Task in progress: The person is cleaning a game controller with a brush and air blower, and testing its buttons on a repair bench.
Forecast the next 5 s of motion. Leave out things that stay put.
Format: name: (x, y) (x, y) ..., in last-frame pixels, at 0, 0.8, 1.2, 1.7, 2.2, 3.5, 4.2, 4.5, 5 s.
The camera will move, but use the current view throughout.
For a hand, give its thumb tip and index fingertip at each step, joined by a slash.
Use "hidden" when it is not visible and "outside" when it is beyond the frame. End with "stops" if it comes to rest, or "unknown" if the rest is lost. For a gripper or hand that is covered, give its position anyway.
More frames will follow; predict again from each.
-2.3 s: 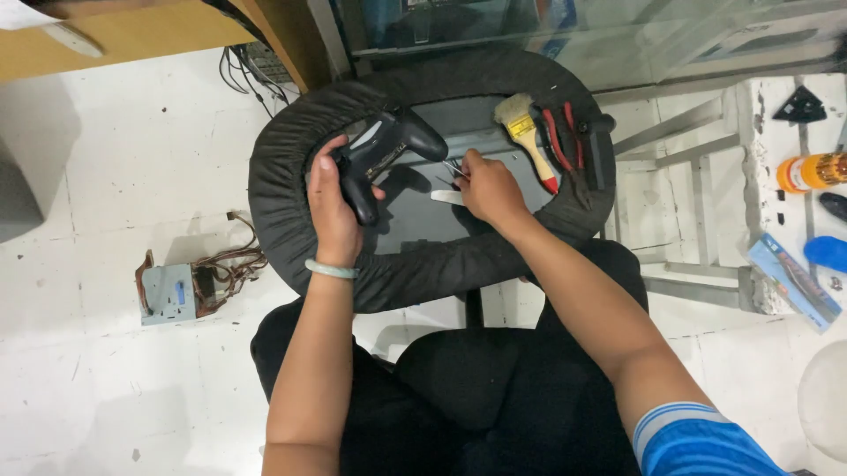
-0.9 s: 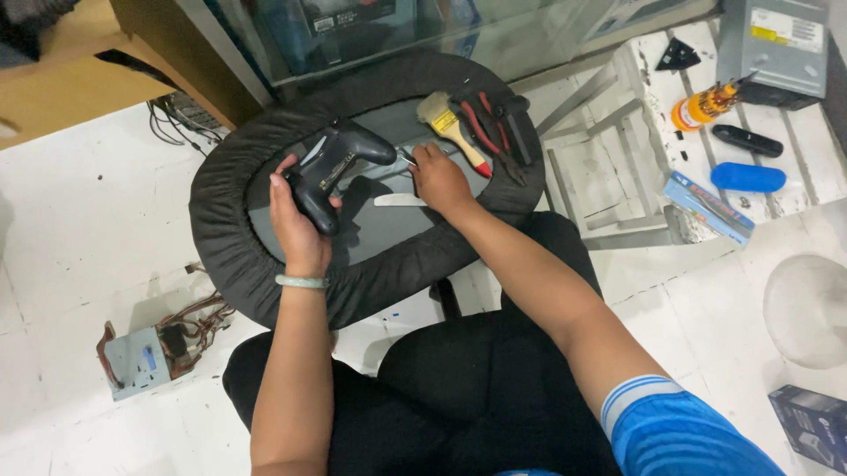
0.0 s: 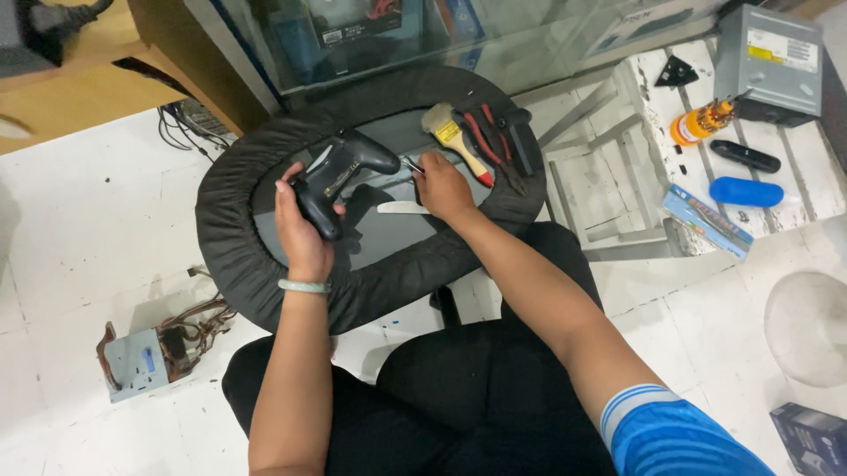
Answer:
black game controller: (336, 171) (327, 143) (313, 141) (305, 119) (285, 115) (330, 194) (348, 178) stops
small screwdriver with red and dark handle: (413, 167) (415, 158) outside (710, 36) (703, 38) (420, 188) (417, 183) (411, 191) (405, 190)
left hand: (275, 181)/(299, 164) (272, 181)/(298, 164) (265, 190)/(290, 172) (265, 183)/(292, 167) (264, 182)/(292, 164) (325, 197)/(337, 194) (361, 194)/(351, 178) (371, 196)/(371, 187) (361, 194)/(365, 193)
right hand: (415, 176)/(424, 171) (414, 162)/(417, 154) (685, 7)/(696, 1) (707, 76)/(730, 38) (710, 74)/(732, 51) (395, 186)/(388, 185) (388, 184)/(383, 176) (384, 197)/(381, 183) (403, 186)/(406, 176)

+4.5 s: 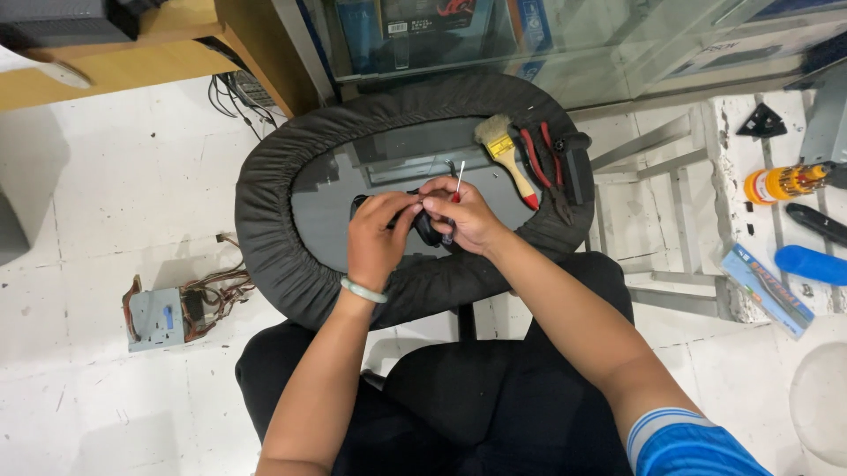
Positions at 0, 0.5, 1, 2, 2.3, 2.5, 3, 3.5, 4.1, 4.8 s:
small screwdriver with red and dark handle: (454, 202) (450, 203) (448, 204) (428, 208) (418, 209) (407, 201) (422, 208) (436, 210) (427, 228) (412, 228)
left hand: (416, 206)/(418, 197) (405, 200)/(409, 200) (409, 202)/(411, 200) (418, 200)/(423, 198) (398, 195)/(401, 194) (380, 190)/(384, 188) (413, 214)/(414, 217) (421, 226)/(422, 227) (421, 226)/(421, 227) (374, 195)/(372, 192)
right hand: (425, 204)/(424, 188) (448, 198)/(453, 189) (450, 197)/(442, 202) (431, 202)/(422, 215) (438, 239)/(414, 206) (449, 210)/(444, 163) (450, 209)/(435, 199) (438, 212)/(434, 207) (422, 232)/(413, 223) (411, 233)/(414, 220)

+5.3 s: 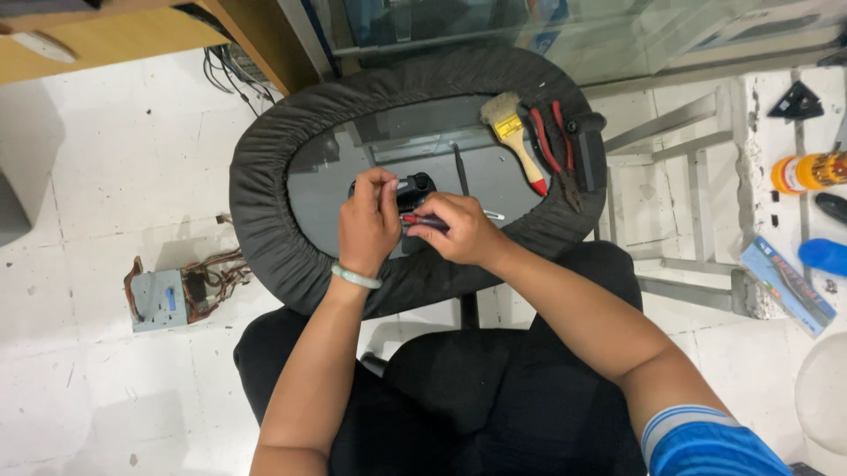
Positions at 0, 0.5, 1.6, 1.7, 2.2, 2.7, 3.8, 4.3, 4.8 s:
black game controller: (404, 193) (404, 193) (404, 193) (404, 193) (404, 193) (408, 192) (394, 164) stops
small screwdriver with red and dark handle: (417, 219) (457, 180) (447, 189) (446, 189) (460, 176) (468, 152) (462, 164) stops
left hand: (391, 185)/(388, 182) (387, 175)/(389, 174) (397, 182)/(400, 180) (397, 184)/(399, 180) (367, 169)/(360, 149) (397, 195)/(377, 177) (381, 177)/(366, 160) stops
right hand: (409, 227)/(420, 217) (449, 185)/(446, 173) (444, 186)/(438, 183) (444, 189)/(437, 186) (448, 179)/(447, 170) (472, 159)/(477, 146) (465, 165)/(467, 162) stops

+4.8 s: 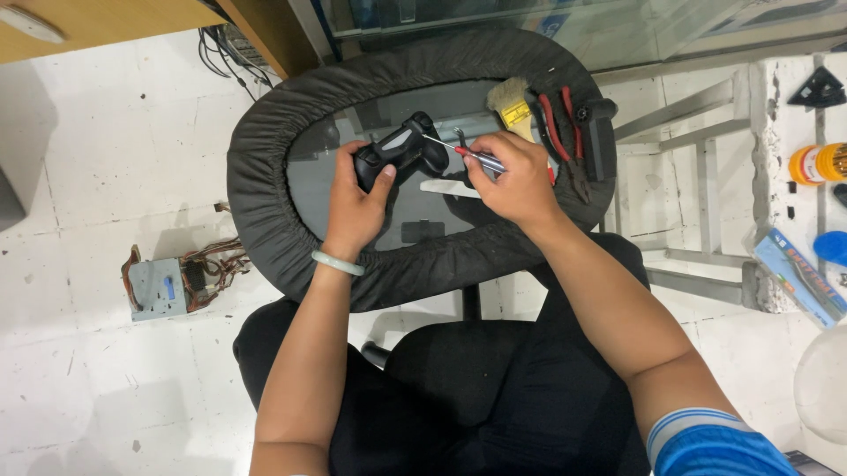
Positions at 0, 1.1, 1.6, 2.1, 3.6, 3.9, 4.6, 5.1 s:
black game controller: (398, 151) (369, 133) (366, 130) (368, 133) (389, 163) (389, 166) (388, 196) (401, 191)
small screwdriver with red and dark handle: (467, 153) (474, 149) (474, 149) (472, 151) (463, 170) (467, 173) (454, 170) (457, 173)
left hand: (389, 167)/(367, 147) (354, 151)/(337, 139) (349, 149)/(332, 138) (356, 150)/(336, 138) (386, 187)/(360, 170) (382, 188)/(359, 173) (398, 169)/(354, 131) (398, 174)/(400, 147)
right hand: (467, 154)/(470, 151) (477, 149)/(477, 149) (476, 147)/(476, 148) (475, 150)/(476, 151) (468, 162)/(467, 187) (464, 167)/(468, 173) (454, 176)/(453, 169) (457, 181)/(455, 168)

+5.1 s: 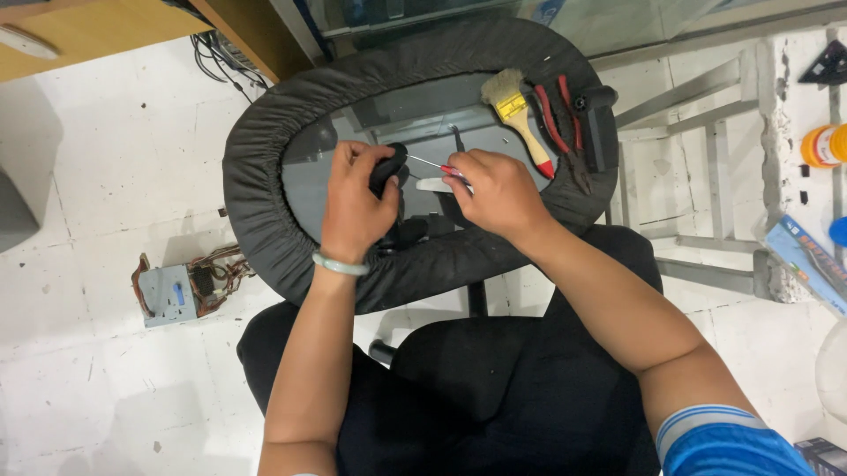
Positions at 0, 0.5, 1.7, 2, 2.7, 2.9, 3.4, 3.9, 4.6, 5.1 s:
black game controller: (393, 194) (394, 189) (394, 193) (396, 194) (395, 204) (404, 210) (405, 208) (331, 179) (388, 197) (401, 202)
small screwdriver with red and dark handle: (451, 172) (454, 178) (455, 190) (460, 197) (451, 196) (441, 201) (441, 187) (490, 140) (579, 177) (577, 181)
left hand: (391, 176)/(391, 149) (403, 174)/(392, 144) (407, 178)/(402, 158) (410, 180)/(405, 161) (390, 198)/(384, 153) (417, 199)/(421, 180) (391, 183)/(386, 181) (259, 164)/(252, 160) (339, 163)/(338, 153) (354, 186)/(342, 172)
right hand: (451, 180)/(449, 167) (448, 184)/(449, 176) (449, 199)/(457, 194) (462, 176)/(454, 206) (444, 201)/(446, 191) (438, 205)/(436, 198) (431, 193)/(434, 181) (478, 149)/(484, 147) (586, 190)/(593, 185) (589, 193)/(588, 194)

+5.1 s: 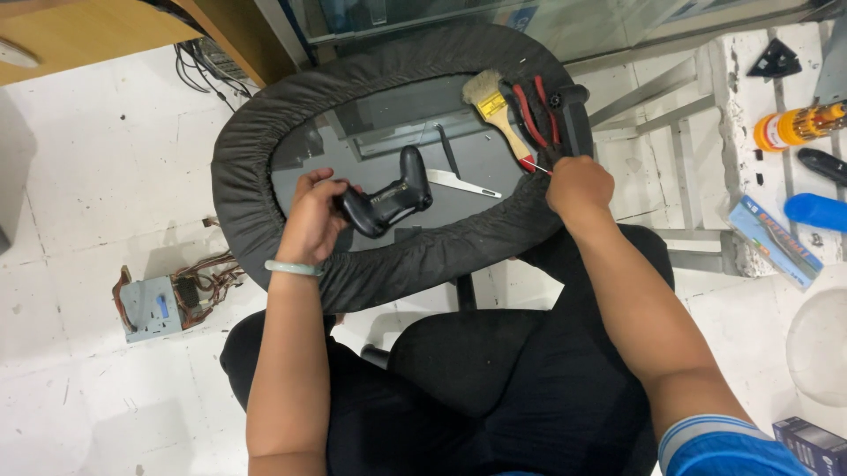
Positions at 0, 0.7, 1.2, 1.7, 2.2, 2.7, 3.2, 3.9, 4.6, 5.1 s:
black game controller: (389, 200) (410, 189) (424, 191) (416, 181) (414, 177) (415, 174) (417, 166) (433, 149) (441, 147) (443, 146)
small screwdriver with red and dark handle: (556, 176) (555, 179) (556, 179) (555, 180) (554, 179) (551, 175) (545, 164) (466, 197) (468, 190) (467, 189)
left hand: (343, 184)/(330, 172) (368, 187)/(359, 152) (379, 195)/(366, 150) (366, 189)/(356, 144) (364, 188)/(352, 142) (366, 188)/(350, 141) (373, 189)/(350, 140) (411, 196)/(379, 147) (423, 201)/(399, 158) (430, 203)/(406, 165)
right hand: (568, 186)/(567, 188) (567, 194)/(571, 192) (566, 191)/(571, 189) (569, 192)/(571, 191) (556, 188)/(567, 190) (551, 184)/(558, 179) (536, 180)/(536, 177) (441, 193)/(435, 194) stops

